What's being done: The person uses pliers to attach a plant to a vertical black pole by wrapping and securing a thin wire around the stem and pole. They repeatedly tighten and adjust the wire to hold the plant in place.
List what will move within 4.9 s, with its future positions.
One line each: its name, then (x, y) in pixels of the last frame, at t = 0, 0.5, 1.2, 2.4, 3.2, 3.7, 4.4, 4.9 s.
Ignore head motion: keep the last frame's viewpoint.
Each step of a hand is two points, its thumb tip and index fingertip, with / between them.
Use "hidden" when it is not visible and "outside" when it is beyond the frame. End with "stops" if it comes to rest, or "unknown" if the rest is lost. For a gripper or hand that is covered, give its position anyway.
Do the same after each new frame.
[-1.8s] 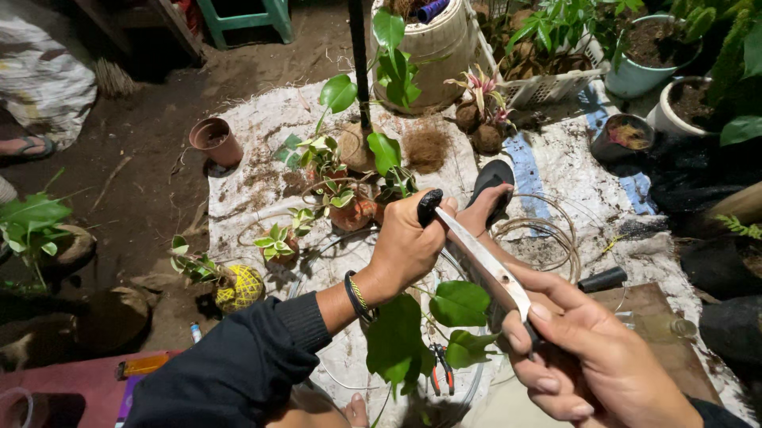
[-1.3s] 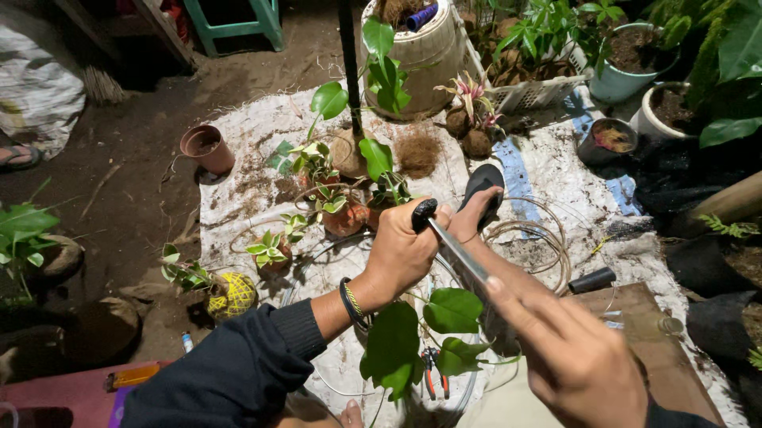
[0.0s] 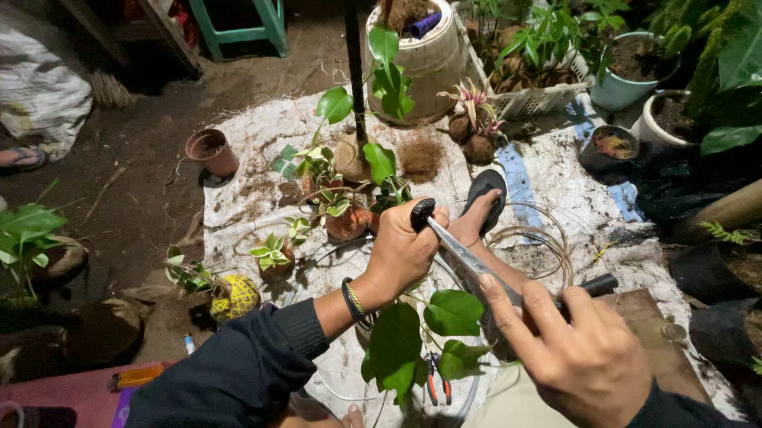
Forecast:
metal scissors with black handles: (491, 278) (494, 277) (487, 278) (478, 263) (490, 281) (488, 281) (493, 287) (492, 289)
right hand: (524, 327)/(481, 280) (520, 338)/(490, 278) (519, 325)/(482, 275) (508, 330)/(490, 267) (511, 337)/(517, 293) (535, 331)/(504, 293) (524, 325)/(508, 286) (514, 339)/(507, 283)

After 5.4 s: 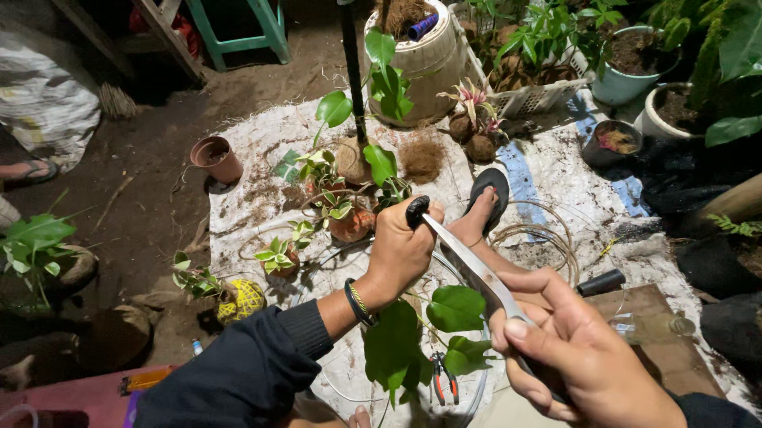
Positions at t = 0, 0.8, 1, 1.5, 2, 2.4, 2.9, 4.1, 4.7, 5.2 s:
black pole with leafy plant and twine ball base: (408, 303) (407, 306) (404, 305) (405, 305) (406, 304) (406, 305) (412, 301) (381, 276) (357, 282) (358, 311)
metal scissors with black handles: (500, 297) (504, 280) (490, 294) (476, 265) (487, 275) (500, 300) (491, 289) (455, 330) stops
left hand: (439, 207)/(431, 229) (436, 208)/(429, 232) (436, 207)/(431, 228) (434, 206)/(429, 228) (436, 208)/(430, 231) (442, 210)/(431, 234) (427, 209)/(420, 237) (382, 215)/(375, 243) (375, 230)/(378, 226) (410, 228)/(411, 216)
right hand: (510, 330)/(503, 284) (517, 323)/(494, 281) (503, 341)/(479, 300) (519, 342)/(493, 300) (531, 323)/(491, 292) (522, 355)/(491, 304) (503, 314)/(484, 280) (490, 230)/(480, 230) (491, 186)/(473, 192) (544, 238)/(541, 235)

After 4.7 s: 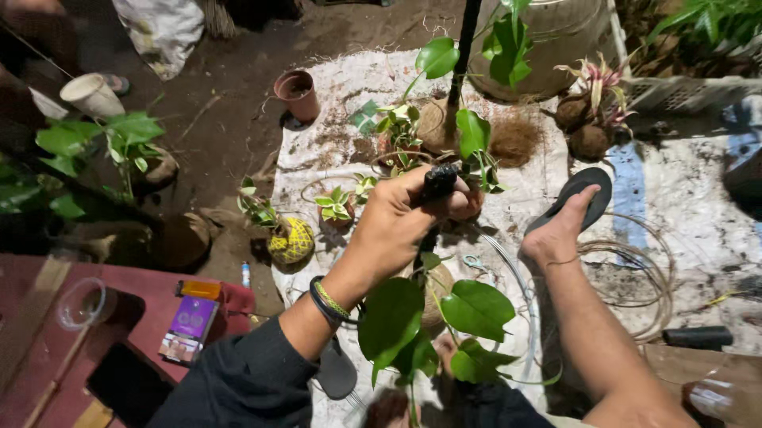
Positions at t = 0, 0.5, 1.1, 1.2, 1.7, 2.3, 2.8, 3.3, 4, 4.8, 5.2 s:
black pole with leafy plant and twine ball base: (426, 252) (418, 283) (420, 297) (421, 298) (419, 302) (430, 312) (435, 315) (441, 314) (449, 316) stops
thin wire hook: hidden (629, 257) (537, 216) (535, 213) (542, 211) (559, 210) (577, 211) hidden hidden (625, 212) (608, 209)
left hand: (463, 200)/(466, 197) (502, 209)/(507, 195) (542, 242)/(546, 195) (542, 242)/(547, 200) (541, 231)/(541, 205) (548, 231)/(567, 197) (554, 235)/(565, 218) (557, 232)/(579, 189) (563, 226)/(577, 184) stops
right hand: (598, 185)/(569, 188) (665, 263)/(661, 260) (601, 234)/(569, 197) (596, 234)/(564, 197) (603, 233)/(569, 196) (599, 228)/(585, 198) (633, 225)/(595, 183) (590, 234)/(568, 196) (598, 214)/(610, 208) (599, 201)/(611, 195) (588, 205)/(614, 207)

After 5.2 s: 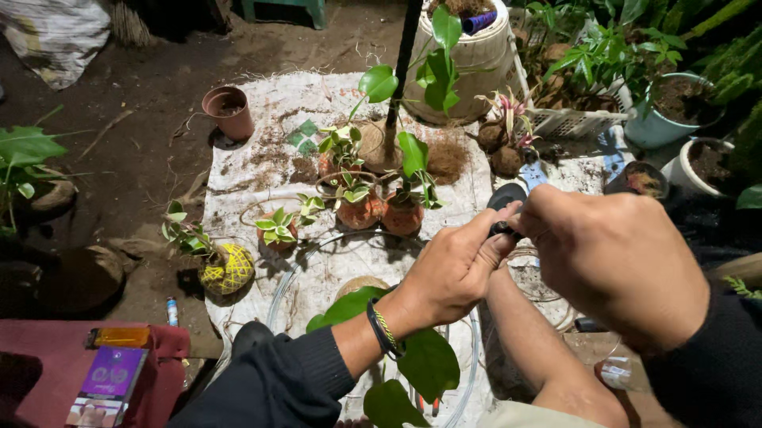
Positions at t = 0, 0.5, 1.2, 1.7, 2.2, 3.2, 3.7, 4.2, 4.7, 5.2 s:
black pole with leafy plant and twine ball base: (414, 338) (410, 334) (402, 273) (384, 292) (388, 295) (402, 295) (375, 315) (377, 317) (384, 315) (369, 350)
thin wire hook: (544, 226) (528, 223) (488, 207) (457, 194) (458, 213) (459, 249) hidden hidden hidden hidden
grey metal pliers: hidden hidden hidden hidden hidden (454, 351) (414, 326) (422, 324) (423, 332) (417, 337)
left hand: (511, 238)/(518, 209) (496, 233)/(502, 225) (387, 241)/(443, 201) (405, 226)/(464, 156) (437, 225)/(469, 196) (417, 243)/(443, 237) (411, 251)/(453, 231) (418, 260)/(464, 239) (448, 263)/(471, 264) (437, 284)/(451, 256)
right hand: (528, 223)/(548, 224) (517, 217)/(519, 207) (509, 213)/(497, 210) (522, 199)/(491, 203) (514, 203)/(487, 200) (487, 392)/(422, 362) (432, 362)/(388, 314) (433, 359)/(400, 308) (440, 364)/(392, 320) (418, 367)/(390, 343)

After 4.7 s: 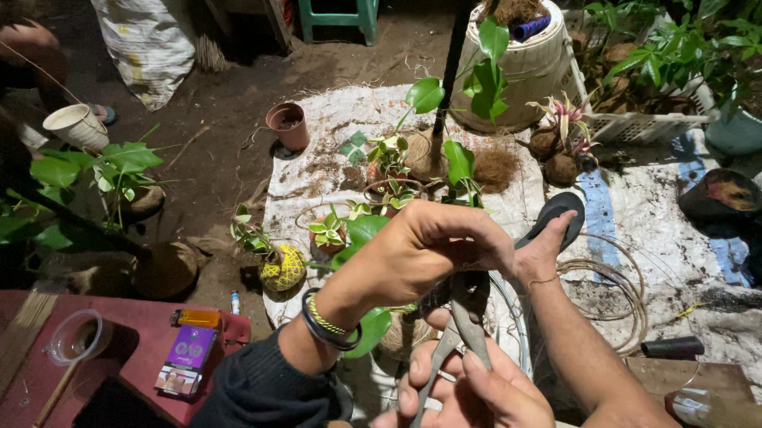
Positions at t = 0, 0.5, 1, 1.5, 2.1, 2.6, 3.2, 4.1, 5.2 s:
black pole with leafy plant and twine ball base: (423, 309) (406, 338) (400, 340) (404, 331) (414, 324) (426, 312) (419, 325) (414, 331) (402, 328)
grey metal pliers: (462, 331) (456, 335) (464, 324) (468, 315) (460, 316) stops
left hand: (486, 262)/(508, 263) (473, 280)/(486, 252) (483, 255)/(480, 242) (464, 241)/(479, 226) (464, 238)/(483, 223) (479, 236)/(476, 227) (483, 246)/(473, 240) (479, 243)/(469, 241) (472, 246)/(456, 244)
right hand: (478, 362)/(432, 317) (456, 363)/(429, 339) (464, 336)/(437, 350) (464, 331)/(443, 338) (462, 330)/(424, 329) (465, 345)/(416, 326) (473, 338)/(420, 318) (475, 342)/(431, 324) (461, 331)/(433, 316)

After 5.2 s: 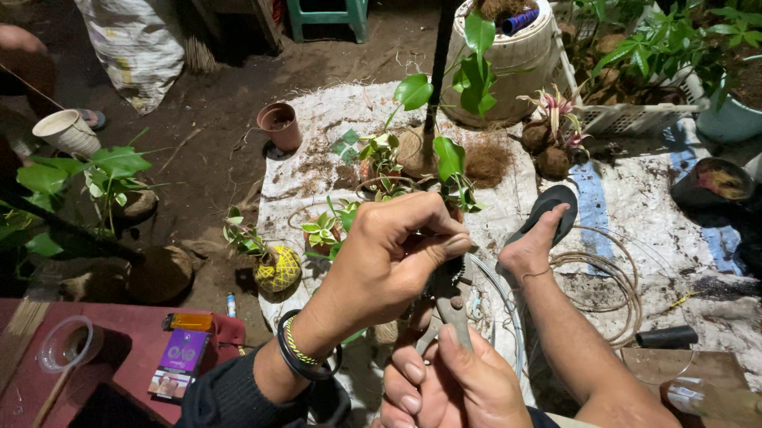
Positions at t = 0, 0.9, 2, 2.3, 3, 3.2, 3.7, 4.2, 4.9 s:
black pole with leafy plant and twine ball base: (393, 327) (394, 325) (422, 295) (424, 289) (416, 317) (415, 322) (415, 336) (423, 329) (436, 290)
thin wire hook: hidden hidden (479, 222) (476, 223) (500, 220) hidden hidden hidden hidden
grey metal pliers: (450, 316) (461, 317) (509, 323) (526, 313) (558, 242) (551, 220) (559, 235) (537, 227) (542, 228)
left hand: (461, 243)/(446, 241) (472, 241)/(459, 237) (475, 256)/(494, 226) (472, 254)/(490, 231) (505, 253)/(508, 223) (523, 229)/(507, 215) (501, 231)/(499, 231) (492, 230)/(488, 218) (485, 209)/(478, 211)
right hand: (453, 328)/(425, 314) (444, 323)/(437, 327) (510, 344)/(480, 321) (522, 333)/(498, 313) (483, 277)/(512, 247) (487, 249)/(509, 224) (492, 269)/(522, 232) (470, 266)/(521, 215) (466, 270)/(490, 232)

